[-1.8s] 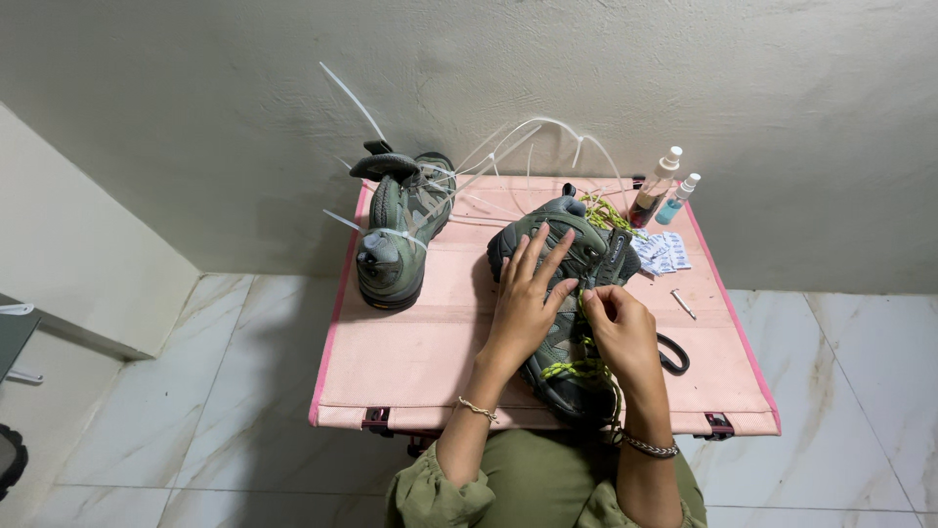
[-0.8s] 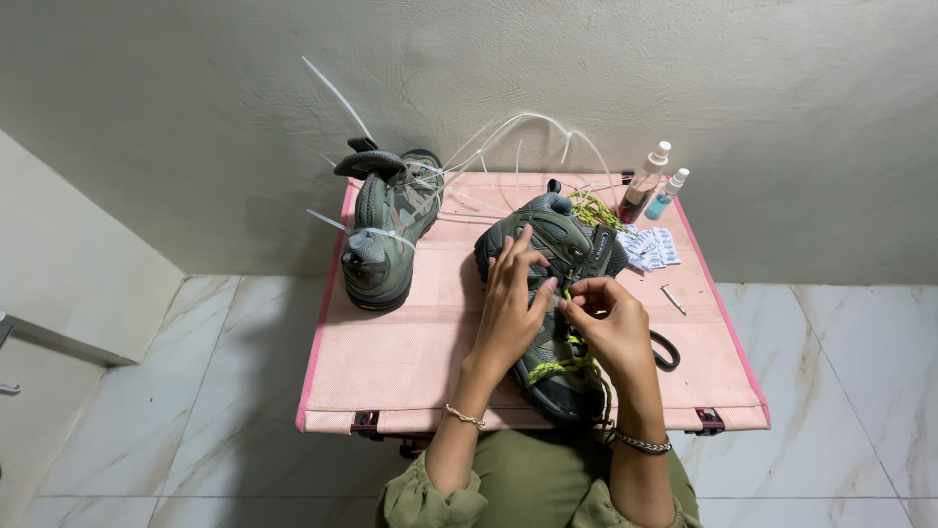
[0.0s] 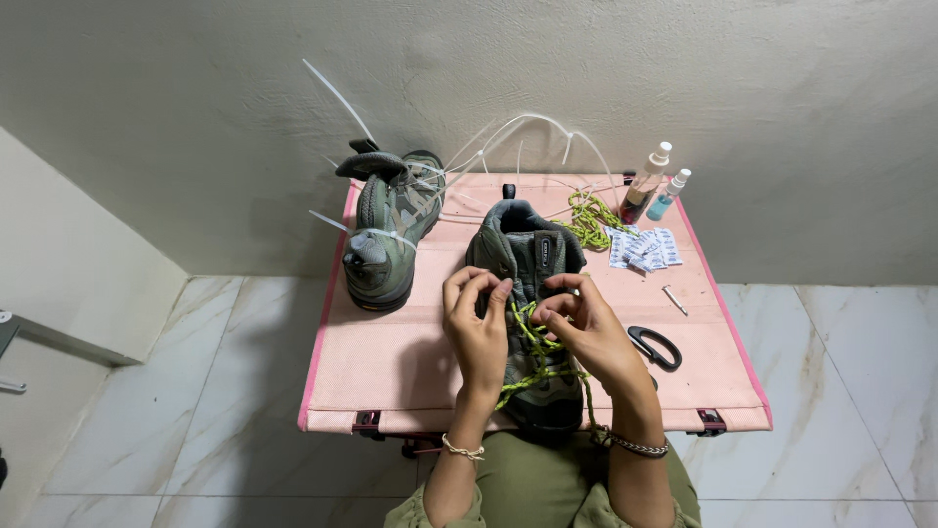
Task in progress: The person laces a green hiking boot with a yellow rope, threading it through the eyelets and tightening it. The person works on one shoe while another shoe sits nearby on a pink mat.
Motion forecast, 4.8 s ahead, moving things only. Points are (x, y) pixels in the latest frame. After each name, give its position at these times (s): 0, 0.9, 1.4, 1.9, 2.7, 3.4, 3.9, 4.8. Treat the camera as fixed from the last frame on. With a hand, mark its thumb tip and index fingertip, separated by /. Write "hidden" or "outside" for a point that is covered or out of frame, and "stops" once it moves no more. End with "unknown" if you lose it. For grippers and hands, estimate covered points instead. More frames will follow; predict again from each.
yellow rope shoelace: (536, 342) (520, 344) (522, 341) (524, 340) (522, 340) (521, 333) (524, 337) (511, 329)
left hand: (506, 280)/(501, 289) (488, 291)/(484, 296) (457, 303)/(459, 303) (435, 308)/(436, 308) (488, 301)/(486, 321) (424, 300)/(435, 326) (485, 300)/(458, 282) (344, 322)/(360, 345)
right hand: (540, 315)/(547, 283) (545, 301)/(537, 287) (553, 293)/(538, 286) stops

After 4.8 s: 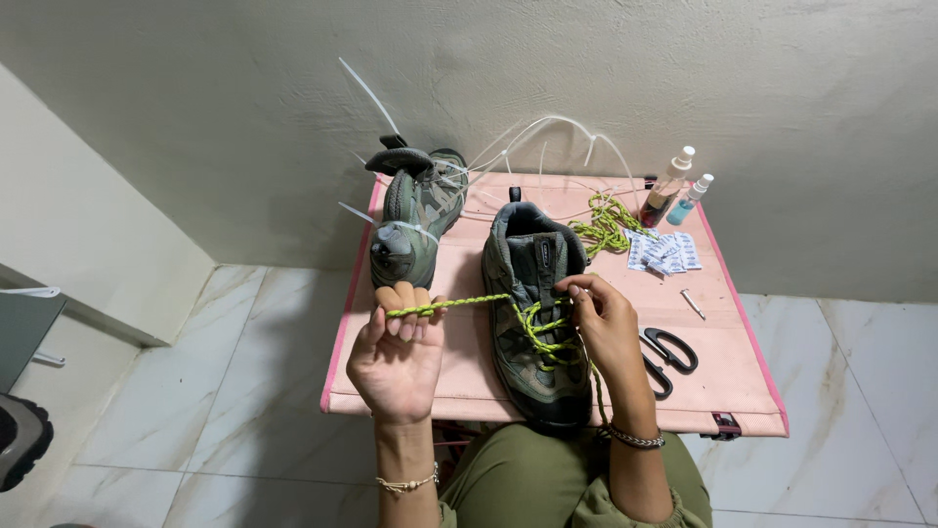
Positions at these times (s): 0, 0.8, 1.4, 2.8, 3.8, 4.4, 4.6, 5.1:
left hand: (374, 306)/(387, 330) (471, 289)/(487, 304) (518, 294)/(486, 275) (480, 287)/(453, 269) (472, 290)/(483, 319) (503, 294)/(495, 296) (509, 290)/(498, 285) (482, 286)/(482, 288)
right hand: (574, 291)/(558, 286) (574, 290)/(558, 285) (572, 291)/(558, 286) (571, 300)/(559, 291) (573, 281)/(577, 283) stops

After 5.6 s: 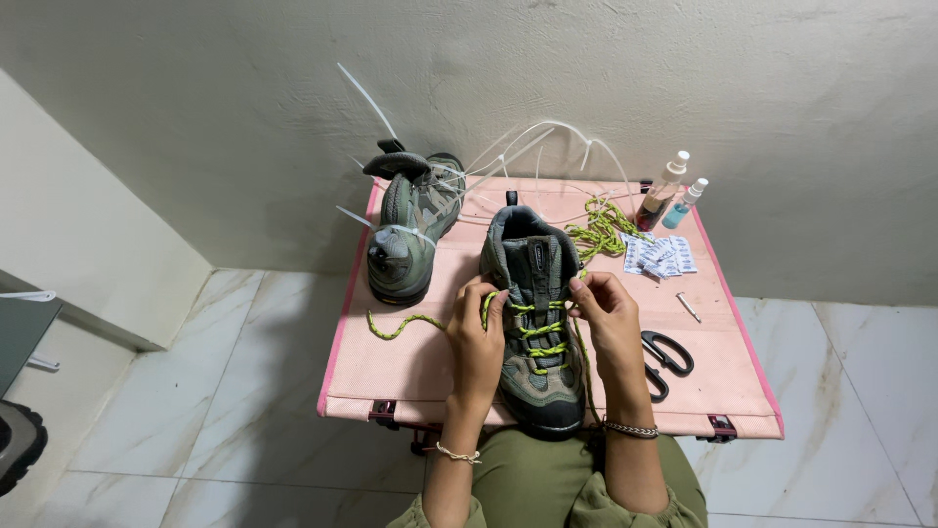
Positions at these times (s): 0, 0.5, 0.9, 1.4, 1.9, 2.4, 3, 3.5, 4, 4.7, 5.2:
yellow rope shoelace: (536, 327) (535, 326) (538, 327) (496, 303) (489, 312) (498, 308) (493, 310) (491, 307) (494, 310) (492, 309) (486, 310)
left hand: (500, 288)/(494, 291) (482, 295)/(485, 303) (499, 299)/(493, 284) (446, 294)/(464, 300) (356, 314)/(363, 309) (487, 296)/(481, 272) (484, 274)/(487, 269) (495, 282)/(489, 281) (491, 265)/(490, 267) (501, 269)/(492, 277) (487, 262)/(484, 272)
right hand: (574, 278)/(576, 283) (596, 280)/(593, 287) (584, 280)/(583, 279) (523, 357)/(497, 318) (542, 310)/(542, 279) (520, 301)/(521, 295) (505, 292)/(509, 268) (501, 282)/(503, 271) (501, 280)/(509, 278) (505, 282)/(511, 280) (491, 322)/(487, 294)

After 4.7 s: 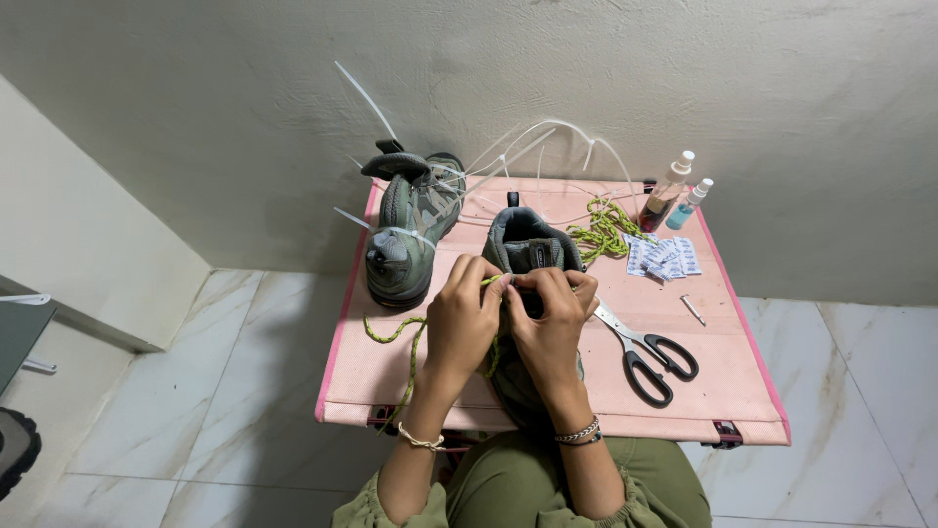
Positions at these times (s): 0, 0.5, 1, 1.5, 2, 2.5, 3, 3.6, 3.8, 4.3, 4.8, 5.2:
green hiking boot: (532, 317) (533, 319) (531, 326) (536, 326) (540, 324) (543, 324) (539, 327) (546, 323) (548, 313) (542, 309) (550, 305) (544, 317)
yellow rope shoelace: (495, 315) (489, 316) (554, 318) (566, 323) (576, 332) (567, 334) (591, 317) (592, 303) (590, 290) (591, 279) (563, 301) (560, 324)
left hand: (505, 275)/(495, 282) (491, 267)/(487, 278) (541, 315)/(554, 287) (556, 308)/(560, 298) (576, 289)/(570, 296) (564, 279)/(567, 280) (595, 303)/(592, 289) (588, 280)/(580, 272) (593, 282)/(586, 272) (589, 286)/(574, 278) (510, 271)/(500, 249) (500, 277)/(507, 287)
right hand: (508, 287)/(515, 285) (494, 328)/(491, 299) (609, 282)/(578, 289) (657, 307)/(686, 270) (570, 329)/(559, 352) (585, 379)/(583, 371) (587, 289)/(575, 305) (589, 261)/(583, 264) (594, 257)/(596, 256) (594, 271)/(592, 275) (609, 283)/(622, 308) (599, 424)/(596, 434)

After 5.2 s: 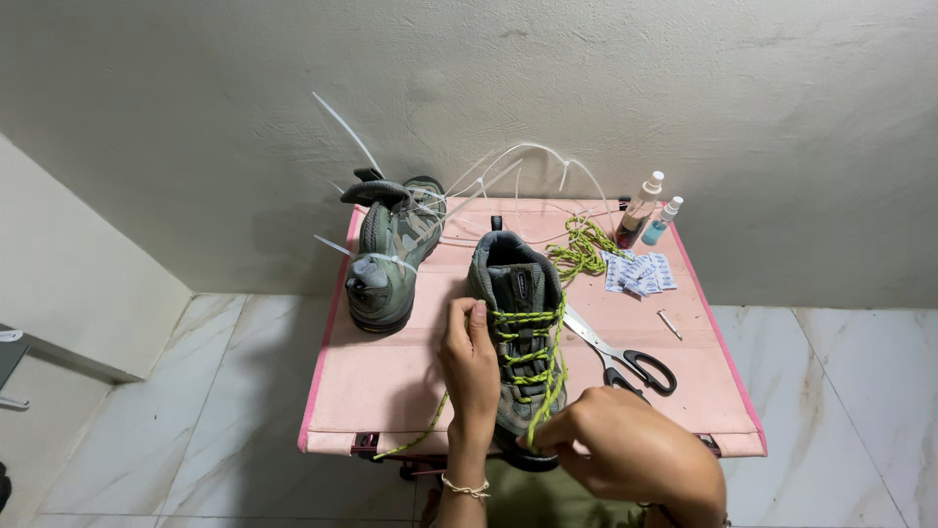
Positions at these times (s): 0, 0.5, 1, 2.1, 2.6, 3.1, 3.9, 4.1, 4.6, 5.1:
left hand: (475, 307)/(483, 315) (479, 304)/(485, 318) (487, 304)/(488, 326) (472, 298)/(479, 295) (494, 288)/(489, 308) (498, 284)/(474, 318) (487, 283)/(485, 297) (478, 281)/(479, 292) (473, 279)/(475, 288) (564, 290)/(501, 260)
right hand: (572, 451)/(569, 461) (600, 289)/(596, 314) (557, 298)/(559, 308) (561, 295)/(558, 300) (553, 299)/(562, 301) (532, 287)/(578, 315) (557, 278)/(552, 297) (553, 277)/(549, 294) (567, 271)/(554, 284) (568, 277)/(562, 284)

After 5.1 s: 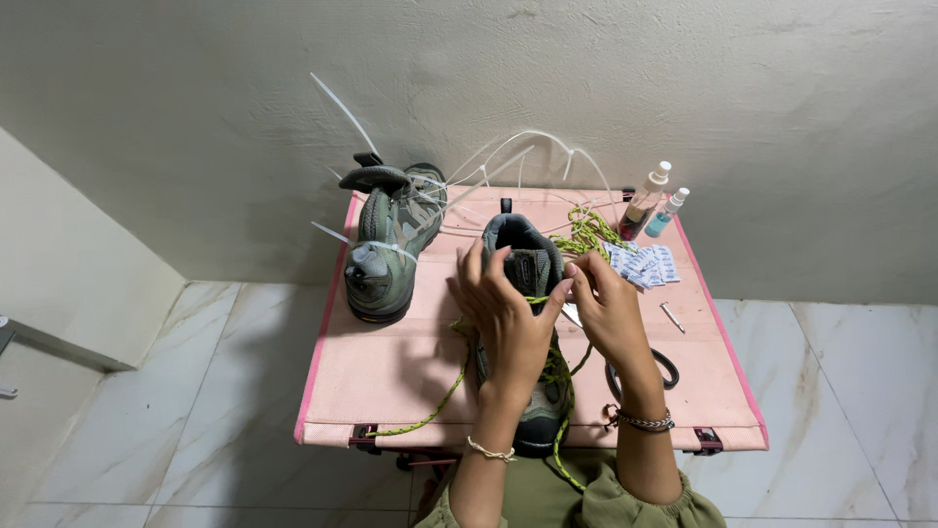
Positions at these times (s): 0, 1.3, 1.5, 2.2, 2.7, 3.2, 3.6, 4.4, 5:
yellow rope shoelace: (553, 346) (533, 342) (533, 341) (533, 344) (539, 344) (537, 344) (543, 347) (541, 325) (561, 305)
left hand: (571, 282)/(506, 250) (495, 269)/(480, 276) (507, 279)/(492, 300) (487, 275)/(495, 295) (522, 299)/(482, 279) (538, 266)/(522, 252) (546, 265)/(525, 266) (499, 293)/(519, 304) (540, 316)/(576, 296)
right hand: (574, 268)/(568, 276) (570, 271)/(565, 282) (574, 266)/(567, 278) (575, 276)/(572, 297) (557, 273)/(566, 254) (542, 284)/(561, 254) (542, 286)/(566, 260) (584, 294)/(561, 301) (576, 293)/(569, 267)

